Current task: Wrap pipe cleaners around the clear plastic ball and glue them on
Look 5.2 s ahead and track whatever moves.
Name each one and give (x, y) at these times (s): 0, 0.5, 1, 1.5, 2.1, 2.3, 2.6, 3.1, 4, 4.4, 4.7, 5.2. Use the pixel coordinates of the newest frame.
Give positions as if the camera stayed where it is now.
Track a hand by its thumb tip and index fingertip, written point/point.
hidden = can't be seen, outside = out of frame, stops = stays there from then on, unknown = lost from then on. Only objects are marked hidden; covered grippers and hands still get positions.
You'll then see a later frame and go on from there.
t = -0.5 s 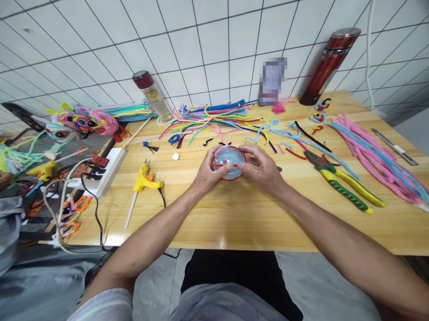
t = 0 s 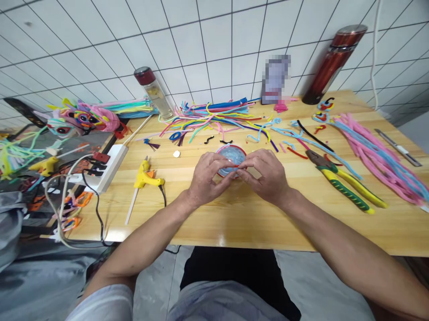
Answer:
left hand: (235, 173)/(234, 167) (231, 173)/(231, 177) (218, 164)/(218, 171) (229, 171)/(225, 169) (202, 147)/(201, 157) (214, 153)/(207, 140) (228, 166)/(223, 145) (227, 164)/(222, 145) stops
right hand: (236, 169)/(239, 169) (235, 174)/(238, 174) (258, 155)/(246, 164) (238, 179)/(224, 166) (259, 155)/(252, 164) (253, 151)/(256, 152) (241, 165)/(241, 150) (251, 157)/(251, 153) (266, 142)/(270, 158) (241, 163)/(243, 149) (238, 165)/(239, 151) (239, 160)/(239, 150)

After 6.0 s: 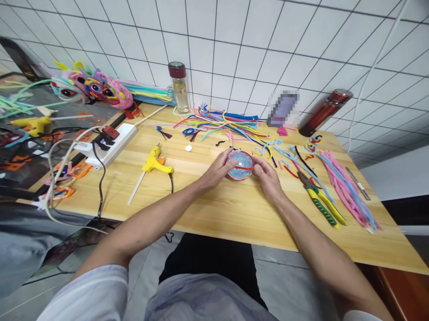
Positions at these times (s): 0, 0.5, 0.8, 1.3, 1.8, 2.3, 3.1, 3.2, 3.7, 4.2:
yellow hot glue gun: (154, 161) (154, 161) (154, 161) (154, 161) (150, 155) stops
left hand: (237, 159)/(235, 149) (240, 168)/(232, 144) (231, 160)/(228, 146) (197, 164)/(194, 158) (161, 171)/(168, 171) (170, 169)/(171, 161) (244, 164)/(240, 146) (242, 164)/(239, 147) (236, 163)/(237, 151) (227, 149)/(232, 145)
right hand: (253, 164)/(250, 159) (267, 162)/(262, 159) (267, 165)/(261, 163) (266, 159)/(263, 157) unknown

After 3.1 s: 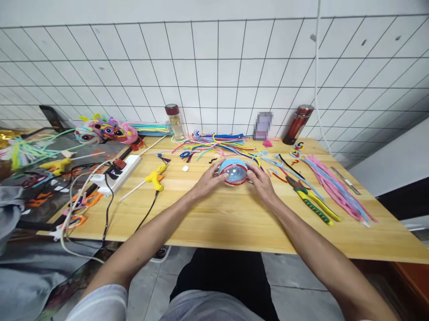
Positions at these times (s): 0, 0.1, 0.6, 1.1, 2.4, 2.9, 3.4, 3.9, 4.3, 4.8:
clear plastic ball with blue and red pipe cleaners: (234, 172) (230, 175) (225, 177) (228, 172) (227, 173) (227, 173) (234, 171) (236, 174) stops
left hand: (230, 174)/(227, 160) (229, 174)/(227, 161) (225, 174)/(226, 165) (216, 164)/(221, 161) (215, 168)/(221, 164) (226, 183)/(220, 160) (224, 175)/(221, 156) stops
right hand: (246, 170)/(242, 164) (242, 172)/(239, 167) (231, 164)/(230, 167) (234, 161)/(233, 162) (231, 159)/(231, 160) (232, 183)/(236, 161) unknown

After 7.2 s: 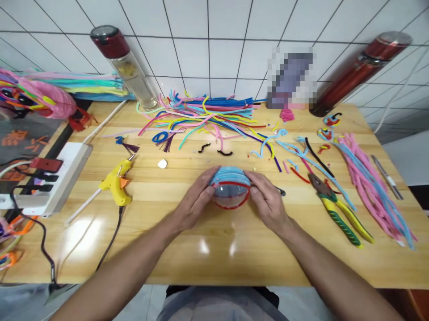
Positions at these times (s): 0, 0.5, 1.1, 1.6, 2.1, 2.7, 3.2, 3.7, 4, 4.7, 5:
left hand: (212, 189)/(219, 167) (212, 183)/(216, 160) (211, 180)/(215, 158) (224, 187)/(221, 164) (222, 188)/(225, 163) (236, 209)/(223, 161) (233, 206)/(220, 165) (233, 204)/(222, 164) (235, 206)/(222, 164) (235, 207)/(218, 157) (236, 207)/(221, 156)
right hand: (252, 189)/(243, 172) (250, 188)/(239, 169) (255, 185)/(246, 163) (253, 185)/(246, 170) (251, 180)/(248, 171) (253, 181)/(249, 173) (249, 169)/(245, 164) (238, 166)/(234, 169) stops

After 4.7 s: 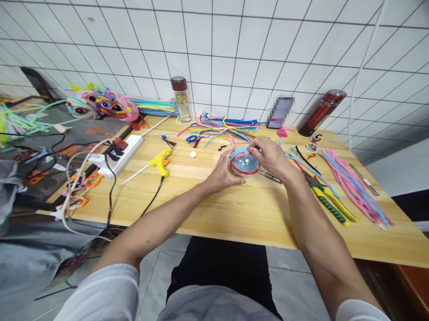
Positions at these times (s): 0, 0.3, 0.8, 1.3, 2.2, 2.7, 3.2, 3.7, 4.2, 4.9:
short curved black pipe cleaner: (223, 147) (223, 147) (223, 147) (223, 147) (223, 147) (226, 142) (229, 144) (237, 146) (255, 156) (257, 161)
left hand: (246, 184)/(235, 148) (247, 185)/(236, 148) (246, 183)/(240, 150) (248, 184)/(244, 154) (217, 149)/(218, 152) (225, 143)/(226, 146) (235, 138)/(230, 138) (235, 138)/(229, 138) (252, 154)/(244, 153) (259, 164)/(255, 158)
right hand: (249, 149)/(249, 152) (248, 151)/(248, 154) (248, 151)/(248, 156) (264, 151)/(263, 155) (264, 156)/(258, 158) (262, 157)/(257, 158) (269, 154)/(264, 155) (268, 155)/(265, 154) (256, 167)/(261, 152) (261, 164)/(256, 161)

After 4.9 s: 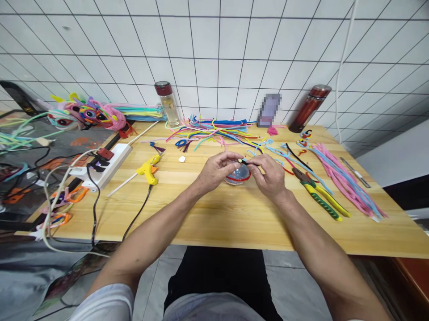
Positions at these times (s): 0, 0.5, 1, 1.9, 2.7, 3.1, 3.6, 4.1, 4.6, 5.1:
clear plastic ball with blue and red pipe cleaners: (237, 173) (237, 173) (237, 173) (240, 167) (233, 164) (232, 165) (232, 166) (232, 167) (232, 160) (228, 156)
left hand: (244, 166)/(242, 160) (241, 159)/(240, 163) (242, 160)/(237, 161) (235, 165)/(233, 157) (234, 165)/(231, 151) (234, 168)/(229, 150) (227, 155)/(230, 153) (233, 154)/(231, 157) (231, 146)/(230, 150) (225, 139)/(224, 145)
right hand: (248, 165)/(243, 163) (249, 163)/(246, 162) (247, 165)/(246, 161) (257, 160)/(253, 158) (243, 161)/(240, 155) (242, 164)/(240, 157) (243, 163)/(240, 157) (244, 162)/(239, 157) (249, 157)/(244, 154) (250, 157)/(245, 154)

